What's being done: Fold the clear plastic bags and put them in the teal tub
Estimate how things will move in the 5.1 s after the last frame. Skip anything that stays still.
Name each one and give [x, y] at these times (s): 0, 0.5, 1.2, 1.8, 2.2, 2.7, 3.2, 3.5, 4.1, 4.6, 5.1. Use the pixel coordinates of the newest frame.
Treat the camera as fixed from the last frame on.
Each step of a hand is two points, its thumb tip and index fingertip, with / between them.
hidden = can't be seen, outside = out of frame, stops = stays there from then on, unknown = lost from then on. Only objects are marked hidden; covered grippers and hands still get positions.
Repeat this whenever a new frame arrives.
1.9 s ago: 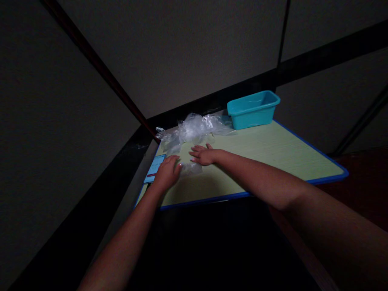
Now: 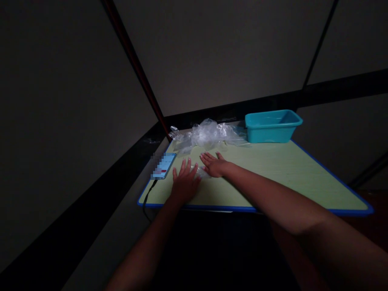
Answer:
left hand: [199, 176]/[197, 164] [181, 181]/[184, 172] [178, 189]/[183, 180] [178, 188]/[183, 182] [178, 187]/[183, 182] [178, 188]/[183, 182] [178, 188]/[183, 182] [177, 189]/[182, 182] [193, 187]/[197, 175] [189, 171]/[189, 164] [197, 173]/[194, 164]

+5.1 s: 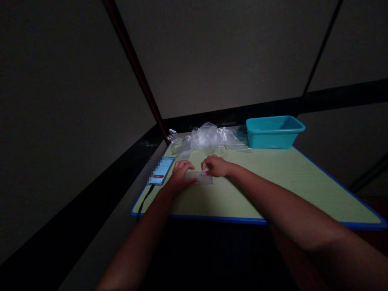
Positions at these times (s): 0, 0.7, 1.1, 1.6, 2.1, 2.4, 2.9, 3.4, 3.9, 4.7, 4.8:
left hand: [197, 180]/[194, 169] [198, 182]/[195, 171] [197, 181]/[197, 172] [195, 173]/[196, 173] [195, 173]/[195, 175] [196, 174]/[196, 176] [192, 170]/[189, 175] [187, 166]/[185, 172] [194, 186]/[198, 175] [202, 183]/[199, 173] [197, 178]/[195, 170]
right hand: [204, 175]/[203, 171] [206, 173]/[204, 174] [207, 174]/[203, 174] [206, 174]/[203, 174] [206, 174]/[202, 174] [204, 175]/[200, 170] [203, 173]/[201, 174] [201, 170]/[199, 168] [200, 176]/[195, 166] stops

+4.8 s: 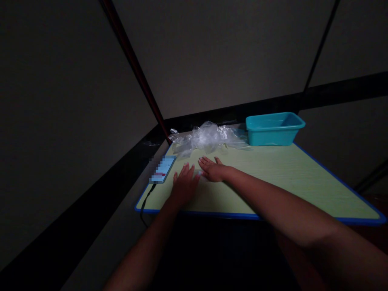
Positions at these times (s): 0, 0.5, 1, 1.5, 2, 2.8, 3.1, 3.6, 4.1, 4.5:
left hand: [197, 175]/[195, 168] [185, 169]/[186, 168] [191, 173]/[190, 163] [190, 173]/[191, 167] [188, 171]/[189, 172] [187, 169]/[187, 171] [191, 170]/[191, 164] [190, 168]/[192, 168] [194, 170]/[197, 167] [190, 168]/[193, 165]
right hand: [201, 173]/[197, 162] [201, 169]/[199, 167] [198, 171]/[196, 168] [198, 170]/[197, 170] [198, 169]/[198, 170] [199, 169]/[195, 164] [199, 170]/[193, 162] [198, 170]/[194, 161] [200, 166]/[195, 161] [199, 168]/[198, 168]

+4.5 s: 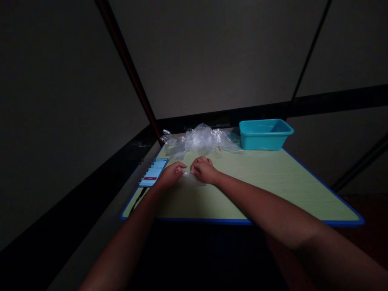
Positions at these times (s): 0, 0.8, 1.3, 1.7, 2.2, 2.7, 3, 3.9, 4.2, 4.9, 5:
left hand: [184, 172]/[186, 168] [183, 173]/[182, 168] [202, 188]/[194, 174] [192, 185]/[184, 174] [191, 185]/[187, 171] [188, 184]/[188, 173] [187, 184]/[188, 172] [187, 182]/[184, 172] [185, 183]/[184, 171] [186, 182]/[179, 171] [186, 182]/[179, 168]
right hand: [193, 172]/[192, 172] [193, 174]/[190, 169] [193, 173]/[187, 164] [193, 173]/[186, 163] [193, 166]/[189, 159] [192, 190]/[191, 173] [194, 193]/[197, 174] [193, 195]/[199, 174] [195, 194]/[196, 172] [195, 196]/[196, 176] [195, 196]/[197, 176]

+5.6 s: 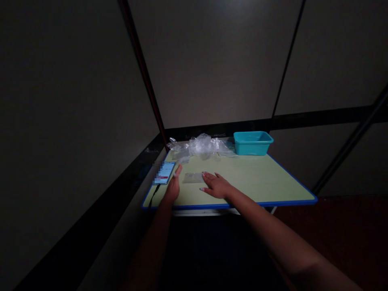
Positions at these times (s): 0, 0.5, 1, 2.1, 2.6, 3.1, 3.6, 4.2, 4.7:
left hand: [175, 171]/[181, 165] [173, 171]/[185, 174] [196, 186]/[192, 176] [190, 183]/[187, 178] [185, 181]/[185, 178] stops

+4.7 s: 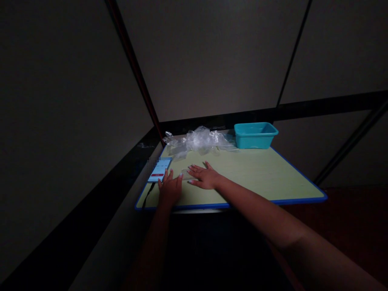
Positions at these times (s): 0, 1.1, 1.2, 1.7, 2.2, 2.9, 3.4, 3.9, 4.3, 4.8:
left hand: [181, 177]/[183, 176] [181, 177]/[183, 179] [181, 177]/[183, 179] [181, 177]/[183, 177] [181, 177]/[184, 176] [178, 177]/[182, 175] [190, 183]/[189, 175] [202, 189]/[198, 179] [202, 190]/[200, 179] [203, 190]/[202, 179]
right hand: [190, 183]/[186, 172] [203, 168]/[203, 169] [202, 169]/[204, 169] [203, 169]/[200, 170] [202, 168]/[204, 170] [202, 169]/[205, 170] [202, 169]/[205, 170] [203, 169]/[205, 169] [203, 167]/[204, 168] [203, 169]/[202, 161]

